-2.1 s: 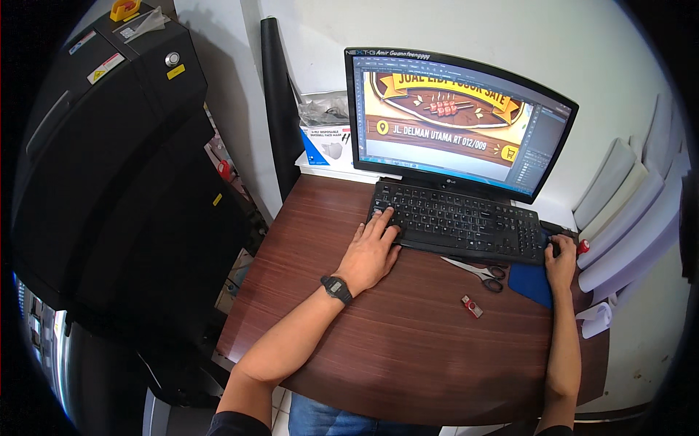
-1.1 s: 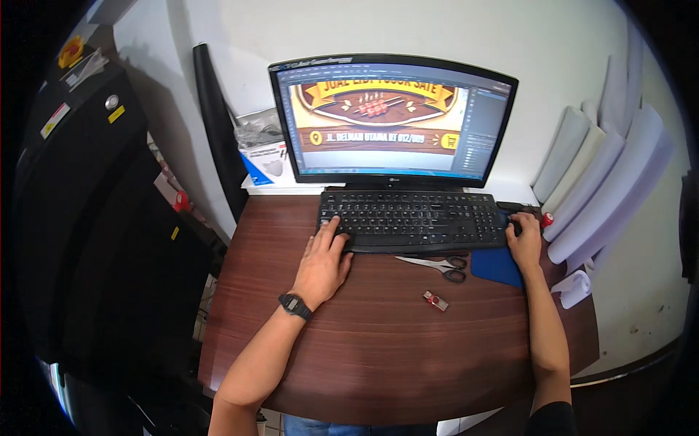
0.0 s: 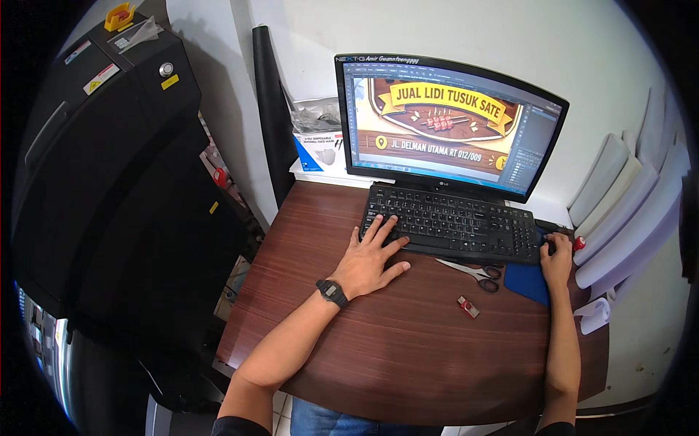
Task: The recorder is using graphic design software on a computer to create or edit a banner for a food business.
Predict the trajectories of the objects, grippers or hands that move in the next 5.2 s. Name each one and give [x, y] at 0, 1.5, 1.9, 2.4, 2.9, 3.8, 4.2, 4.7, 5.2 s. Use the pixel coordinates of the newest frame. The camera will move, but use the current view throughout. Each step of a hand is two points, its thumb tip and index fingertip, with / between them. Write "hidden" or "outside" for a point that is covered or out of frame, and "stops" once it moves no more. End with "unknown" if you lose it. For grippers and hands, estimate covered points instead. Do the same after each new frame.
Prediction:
left hand: [406, 266]/[404, 239] [402, 264]/[394, 230] [402, 263]/[392, 230] [405, 267]/[404, 236] [405, 267]/[400, 236] [402, 263]/[390, 232] [403, 263]/[390, 232] [402, 262]/[390, 225] [401, 259]/[389, 224]

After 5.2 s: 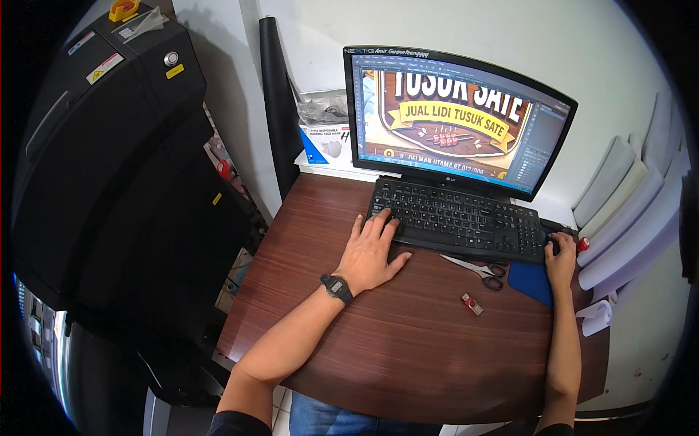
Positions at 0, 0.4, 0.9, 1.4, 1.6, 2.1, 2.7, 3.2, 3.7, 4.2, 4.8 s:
left hand: [406, 254]/[395, 218] [407, 254]/[394, 219] [407, 254]/[395, 218] [402, 251]/[395, 217] [399, 249]/[398, 215] [400, 245]/[425, 207] [437, 211]/[428, 183] [403, 244]/[394, 217] [410, 250]/[404, 217] stops
right hand: [552, 244]/[554, 236] [551, 244]/[554, 236] [547, 245]/[557, 228] [550, 239]/[560, 224] [550, 235]/[559, 223] [546, 232]/[555, 223] [543, 234]/[553, 222] [543, 243]/[546, 235] [550, 246]/[552, 236] stops

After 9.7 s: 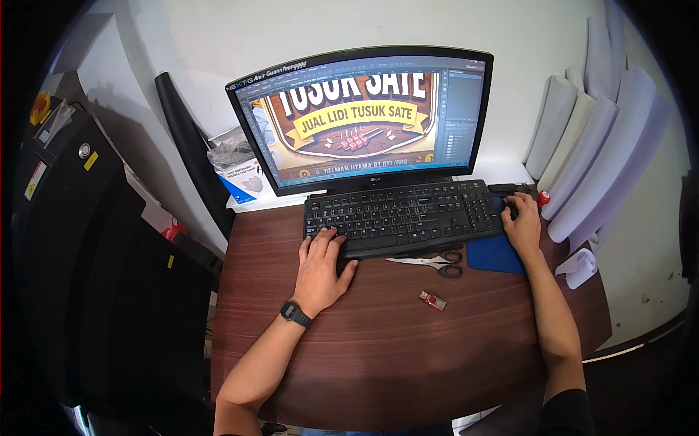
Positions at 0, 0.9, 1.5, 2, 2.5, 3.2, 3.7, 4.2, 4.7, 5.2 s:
right hand: [508, 209]/[509, 199] [508, 208]/[510, 200] [507, 209]/[508, 198] [507, 208]/[508, 197] [505, 208]/[507, 199] [507, 208]/[507, 198] [507, 209]/[508, 200] [506, 209]/[506, 200] [506, 209]/[507, 200] [488, 215]/[488, 190]

